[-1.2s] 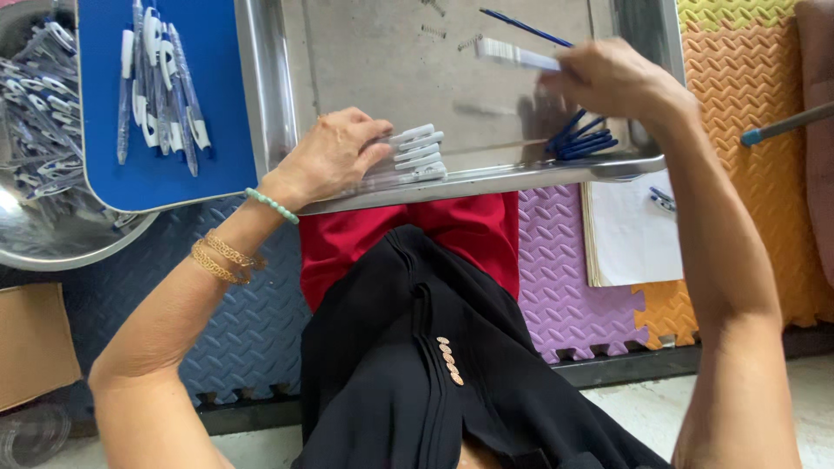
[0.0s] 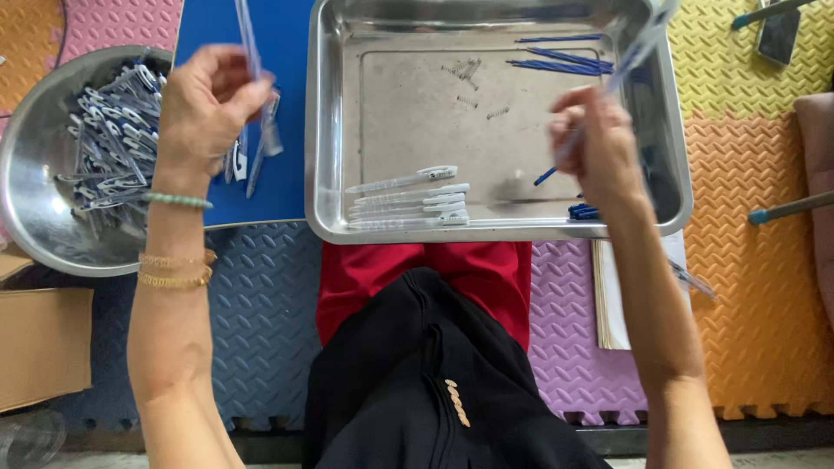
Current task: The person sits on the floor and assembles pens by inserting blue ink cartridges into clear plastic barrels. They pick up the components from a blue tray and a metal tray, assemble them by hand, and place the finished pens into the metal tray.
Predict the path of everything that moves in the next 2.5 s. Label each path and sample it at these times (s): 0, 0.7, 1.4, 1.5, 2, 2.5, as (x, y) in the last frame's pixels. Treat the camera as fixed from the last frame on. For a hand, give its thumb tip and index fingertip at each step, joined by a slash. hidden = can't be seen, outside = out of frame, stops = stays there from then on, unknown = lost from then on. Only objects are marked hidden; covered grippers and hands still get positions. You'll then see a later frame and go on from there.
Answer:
clear pen with white grip clip and blue button: (625, 68) (538, 79) (574, 126) (573, 126) (555, 146) (563, 154)
clear pen with white grip clip and blue button: (249, 42) (475, 141) (452, 152) (447, 154) (435, 179) (439, 164)
left hand: (273, 92)/(261, 66) (453, 155)/(466, 125) (455, 160)/(466, 130) (452, 157)/(464, 130) (439, 173)/(448, 154) (443, 168)/(450, 137)
right hand: (589, 86)/(548, 113) (503, 86)/(494, 100) (486, 131)/(492, 125) (493, 129)/(495, 124) (520, 136)/(496, 134) (512, 142)/(498, 140)

